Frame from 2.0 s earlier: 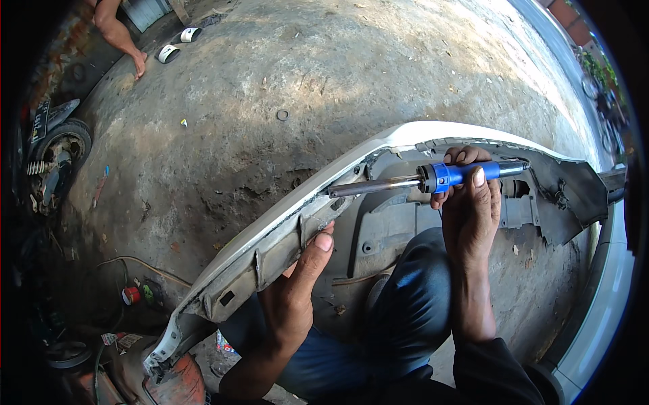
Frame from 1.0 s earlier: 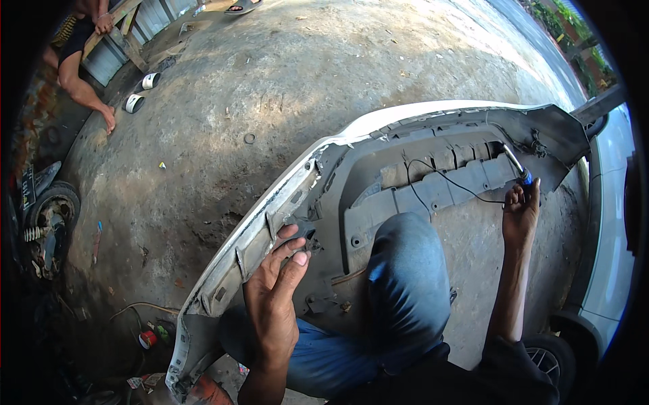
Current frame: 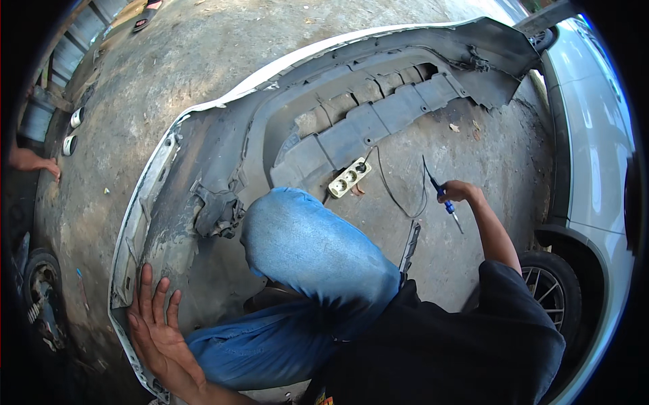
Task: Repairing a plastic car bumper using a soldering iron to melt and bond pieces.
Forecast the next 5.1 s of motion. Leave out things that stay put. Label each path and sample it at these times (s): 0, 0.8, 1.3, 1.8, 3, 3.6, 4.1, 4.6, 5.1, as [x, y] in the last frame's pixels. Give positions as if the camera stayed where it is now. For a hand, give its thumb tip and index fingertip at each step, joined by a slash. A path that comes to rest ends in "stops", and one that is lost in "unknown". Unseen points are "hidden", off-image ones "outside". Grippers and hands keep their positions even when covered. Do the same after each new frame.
blue-handled soldering iron: [443, 196] [443, 214] [442, 225] [442, 222] [474, 168] [366, 91] [290, 117] [293, 110] [278, 105]
left hand: [127, 316]/[137, 276] [164, 313]/[177, 290] [212, 165]/[214, 157] [199, 123]/[210, 120] [198, 136]/[206, 138] [195, 150]/[196, 150] [202, 150]/[203, 147] [195, 134]/[206, 127] [196, 138]/[200, 127]
right hand: [440, 199]/[442, 197] [436, 207]/[439, 201] [426, 199]/[434, 191] [447, 220]/[454, 212] [484, 162]/[485, 166] [396, 83]/[373, 80] [321, 100]/[298, 105] [326, 92]/[304, 99] [311, 84]/[296, 89]

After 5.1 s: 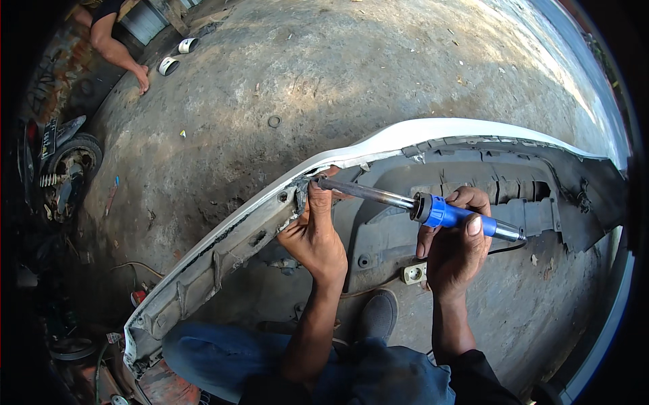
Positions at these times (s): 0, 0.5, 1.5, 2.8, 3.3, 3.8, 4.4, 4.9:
blue-handled soldering iron: [429, 210] [428, 211] [419, 231] [403, 255] [390, 268] stops
left hand: [312, 185]/[321, 169] [314, 184]/[323, 169] [315, 183]/[326, 173] [322, 180]/[331, 175] [327, 176]/[339, 179] stops
right hand: [481, 221]/[454, 198] [479, 222]/[452, 200] [464, 260]/[449, 224] [428, 297]/[423, 261] [396, 307]/[410, 276] stops

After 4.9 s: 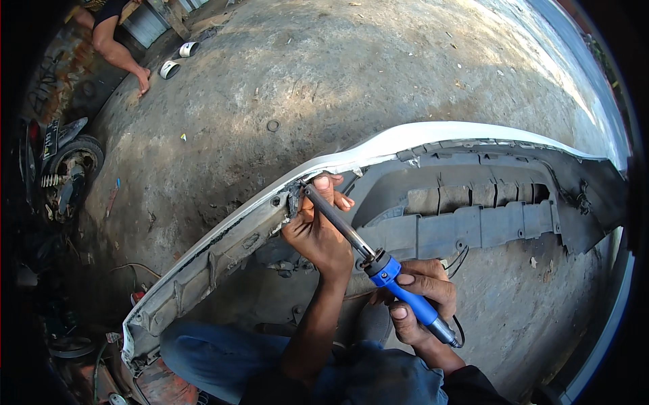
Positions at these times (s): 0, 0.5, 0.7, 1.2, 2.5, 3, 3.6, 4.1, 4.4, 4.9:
blue-handled soldering iron: [382, 269] [382, 269] [383, 270] [382, 269] [382, 271] [383, 269] [385, 268] [384, 269] [382, 270] [405, 249]
small plastic filler strip: hidden hidden hidden hidden hidden hidden [293, 210] [291, 208] [292, 209] [295, 223]
left hand: [322, 178]/[332, 179] [321, 178]/[333, 181] [322, 178]/[333, 182] [320, 181]/[330, 182] [314, 189]/[315, 190] [305, 198]/[304, 195] [299, 205]/[295, 199] [296, 208]/[283, 200] [295, 211]/[281, 204] [297, 235]/[297, 230]
right hand: [388, 309]/[403, 276] [388, 308]/[403, 277] [389, 309]/[404, 278] [389, 308]/[403, 277] [389, 311]/[403, 279] [391, 310]/[405, 277] [394, 308]/[406, 276] [392, 307]/[404, 277] [394, 307]/[404, 276] [436, 282]/[432, 254]

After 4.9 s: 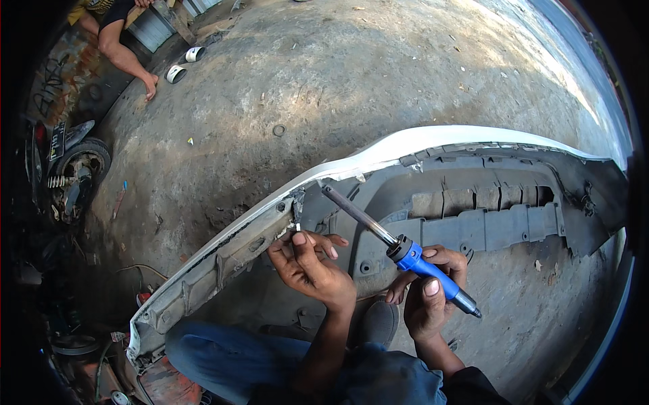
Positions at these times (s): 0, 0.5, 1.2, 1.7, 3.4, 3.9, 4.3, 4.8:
blue-handled soldering iron: [405, 253] [393, 256] [394, 257] [395, 259] [397, 250] [391, 260] [388, 269] [388, 271]
left hand: [300, 239]/[300, 234] [289, 251]/[295, 246] [293, 253]/[301, 247] [296, 251]/[302, 249] [298, 249]/[304, 243] [299, 250]/[303, 243] [299, 251]/[302, 242] [296, 251]/[299, 241]
right hand: [435, 285]/[431, 257] [424, 285]/[416, 255] [424, 287]/[416, 258] [423, 289]/[417, 262] [430, 276]/[418, 248] [407, 297]/[415, 266] [390, 300]/[397, 284] [390, 303]/[395, 287]

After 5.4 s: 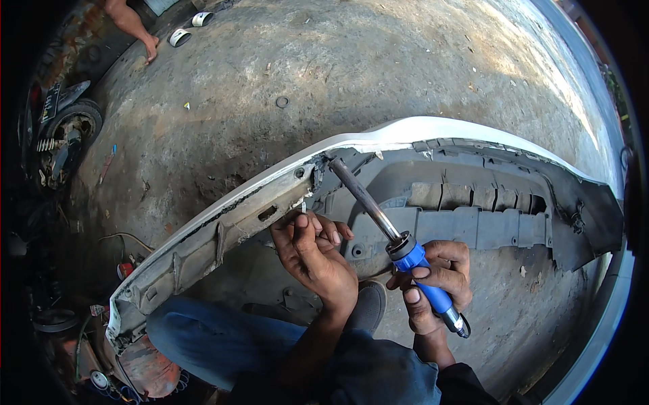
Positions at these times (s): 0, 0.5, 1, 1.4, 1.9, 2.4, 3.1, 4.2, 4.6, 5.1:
blue-handled soldering iron: [407, 253] [403, 254] [406, 252] [438, 249] [472, 264] [470, 262] [481, 246] [520, 257] [499, 321] [501, 294]
small plastic filler strip: [303, 207] [303, 207] [303, 207] [303, 207] [319, 281] [234, 338] hidden [152, 198] [155, 248] [77, 336]
right hand: [405, 288]/[412, 270] [402, 289]/[409, 271] [404, 288]/[412, 270] [445, 289]/[451, 261] [495, 283]/[484, 262] [493, 274]/[477, 260] [506, 260]/[486, 240] [529, 265]/[517, 261] [505, 322]/[498, 321] [508, 292]/[501, 290]

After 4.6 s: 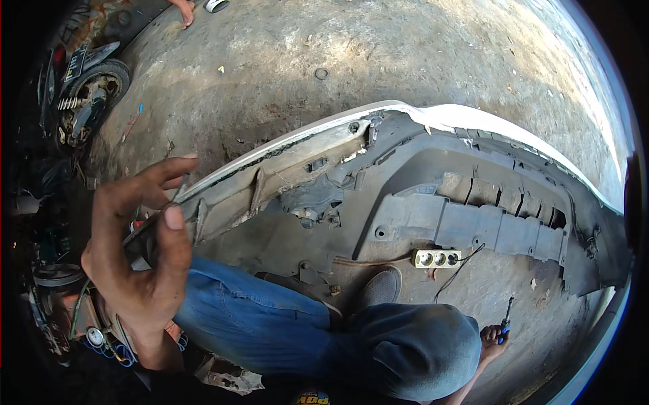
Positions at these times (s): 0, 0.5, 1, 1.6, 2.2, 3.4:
blue-handled soldering iron: [504, 328] [512, 300] [532, 245] [540, 263] [511, 324] hidden
small plastic filler strip: [180, 192] [73, 288] [193, 355] [337, 250] [370, 273] hidden
left hand: [170, 204]/[157, 189] [73, 313]/[66, 289] [189, 360]/[183, 352] [347, 270]/[351, 262] [364, 271]/[362, 268] [340, 257]/[349, 257]
right hand: [509, 330]/[503, 328] [519, 299]/[513, 296] [544, 244]/[530, 250] [554, 275]/[533, 266] [522, 326]/[509, 324] [534, 288]/[528, 274]

